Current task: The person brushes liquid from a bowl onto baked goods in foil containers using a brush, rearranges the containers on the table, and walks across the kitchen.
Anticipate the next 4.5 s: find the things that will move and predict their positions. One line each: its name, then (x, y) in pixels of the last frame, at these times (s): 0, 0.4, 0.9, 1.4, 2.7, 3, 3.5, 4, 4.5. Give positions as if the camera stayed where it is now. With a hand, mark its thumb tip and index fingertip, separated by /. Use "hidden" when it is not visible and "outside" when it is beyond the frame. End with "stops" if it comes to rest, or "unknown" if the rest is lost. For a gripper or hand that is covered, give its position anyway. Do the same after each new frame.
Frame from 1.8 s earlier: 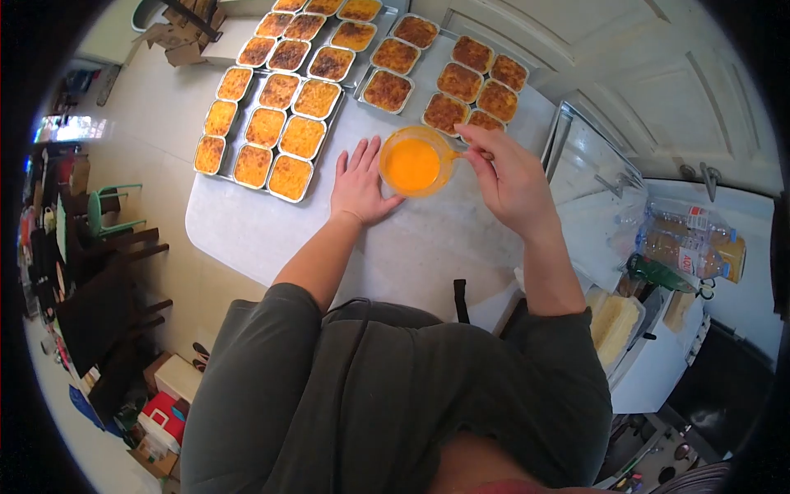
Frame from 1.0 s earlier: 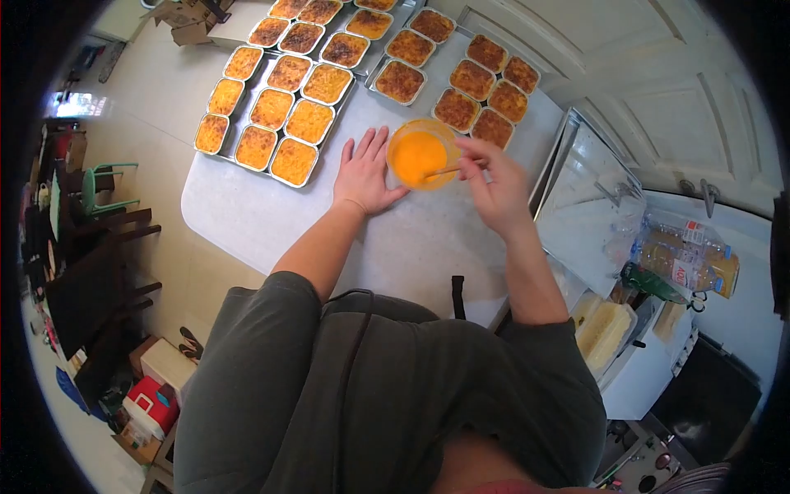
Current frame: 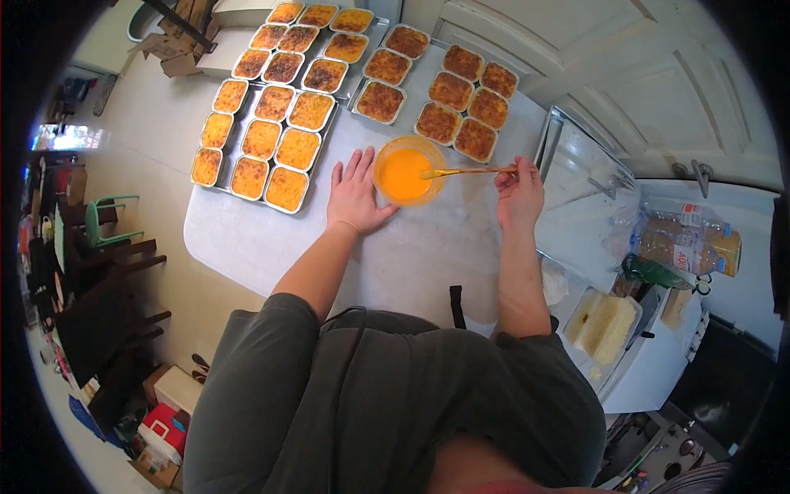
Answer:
wooden-handled pastry brush: (472, 170) (530, 115) (540, 100) (540, 104) (535, 92) (531, 84) (533, 98) (542, 93) (540, 82)
right hand: (528, 158)/(522, 161) (579, 136)/(571, 135) (588, 111)/(582, 115) (572, 113)/(566, 119) (569, 97)/(563, 102) (561, 90)/(554, 95) (568, 96)/(560, 101) (580, 92)/(573, 94) (579, 84)/(573, 86)

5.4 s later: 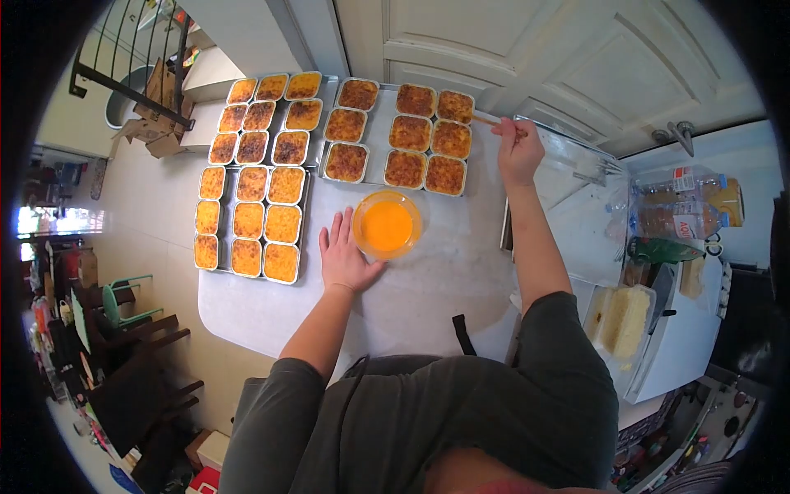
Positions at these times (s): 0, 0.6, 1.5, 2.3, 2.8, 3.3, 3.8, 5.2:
wooden-handled pastry brush: (486, 121) (492, 110) (446, 97) (451, 101) (444, 87) (439, 92) (433, 64) (454, 94)
right hand: (501, 118)/(507, 125) (522, 100)/(520, 103) (483, 75)/(481, 77) (476, 73)/(476, 76) (481, 65)/(478, 69) (470, 62)/(469, 64) (445, 31)/(446, 32) (462, 92)/(470, 98)

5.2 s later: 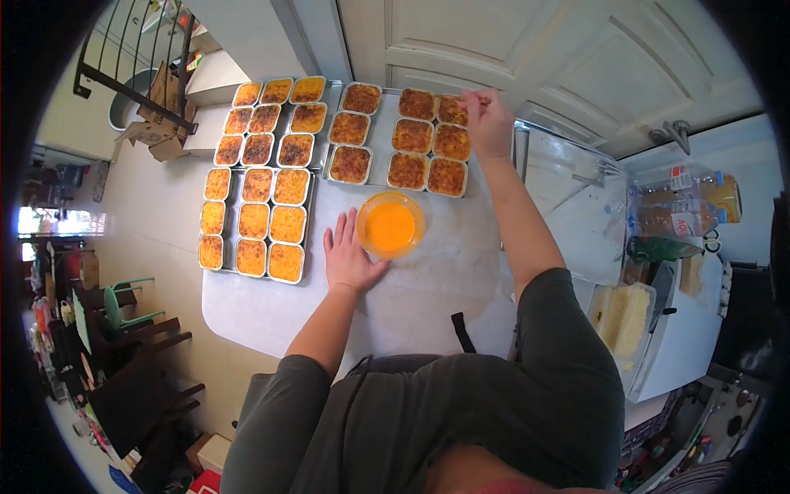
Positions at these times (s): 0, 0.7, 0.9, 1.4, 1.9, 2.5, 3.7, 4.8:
wooden-handled pastry brush: (454, 98) (421, 218) (421, 242) (425, 222) stops
foil container of browned baked food: (409, 170) (409, 170) (409, 170) (409, 170) (409, 170) (409, 170) (409, 170) (398, 150)
left hand: (385, 256)/(362, 214) (392, 259)/(361, 216) (392, 260)/(362, 221) (380, 370)/(360, 350) (274, 396)/(258, 389) (194, 316)/(187, 307) (206, 244)/(211, 247) (197, 264)/(195, 257)
right hand: (462, 95)/(470, 101) (447, 221)/(448, 221) (425, 262)/(440, 234) (458, 315)/(465, 294) (355, 115)/(388, 122) (359, 135)/(369, 132) (318, 233)/(313, 238) (374, 126)/(381, 129)

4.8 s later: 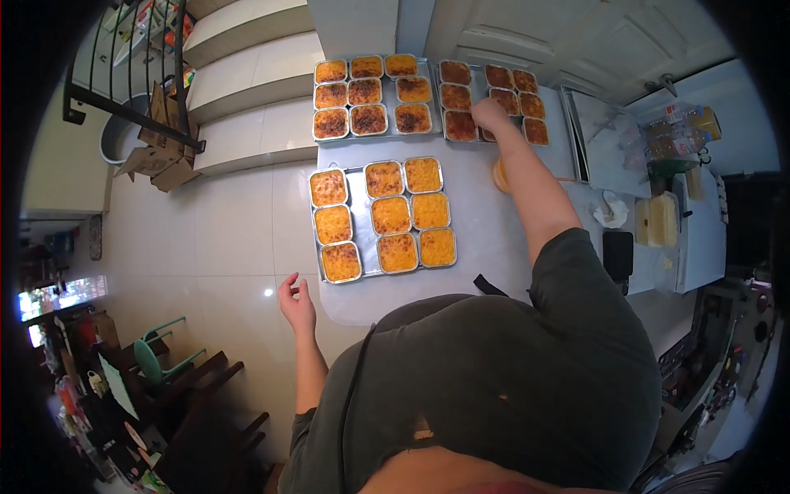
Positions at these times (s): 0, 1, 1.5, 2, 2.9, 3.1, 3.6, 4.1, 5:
foil container of browned baked food: (492, 130) (508, 131) (511, 134) (511, 134) (511, 134) (511, 134) (511, 134) hidden hidden
left hand: (303, 282)/(295, 275) (326, 312)/(316, 307) (365, 291)/(352, 281) (359, 286)/(352, 274) (348, 319)/(345, 302) (329, 326)/(327, 311) (335, 323)/(335, 310) (429, 367)/(420, 369) (536, 433)/(537, 425)
right hand: (475, 110)/(475, 112) (504, 122)/(499, 109) (591, 170)/(594, 161) (589, 227)/(591, 216) (469, 248)/(447, 257) (470, 243)/(444, 254) (469, 268)/(455, 267) (465, 392)/(463, 386) (473, 462)/(467, 461)

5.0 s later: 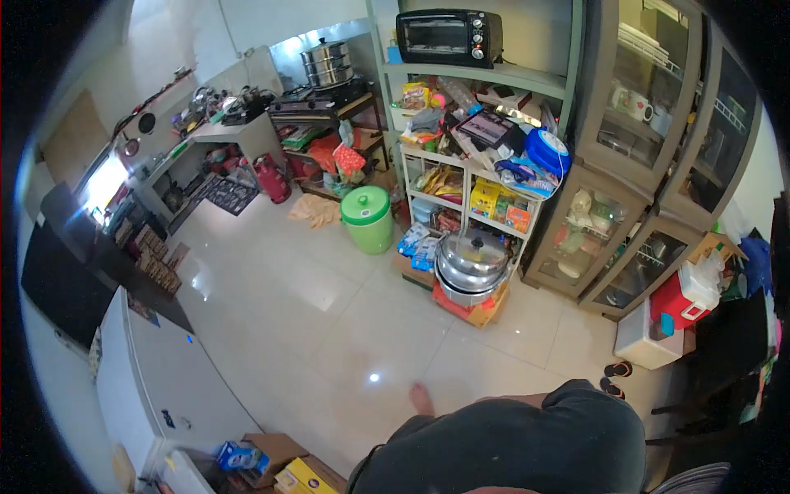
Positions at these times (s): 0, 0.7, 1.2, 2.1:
left hand: (365, 437)/(360, 439) (364, 269)/(360, 267) (359, 226)/(357, 231) (306, 51)/(310, 54)
right hand: (474, 413)/(479, 409) (489, 315)/(493, 316) (421, 219)/(428, 223) (419, 246)/(424, 253)

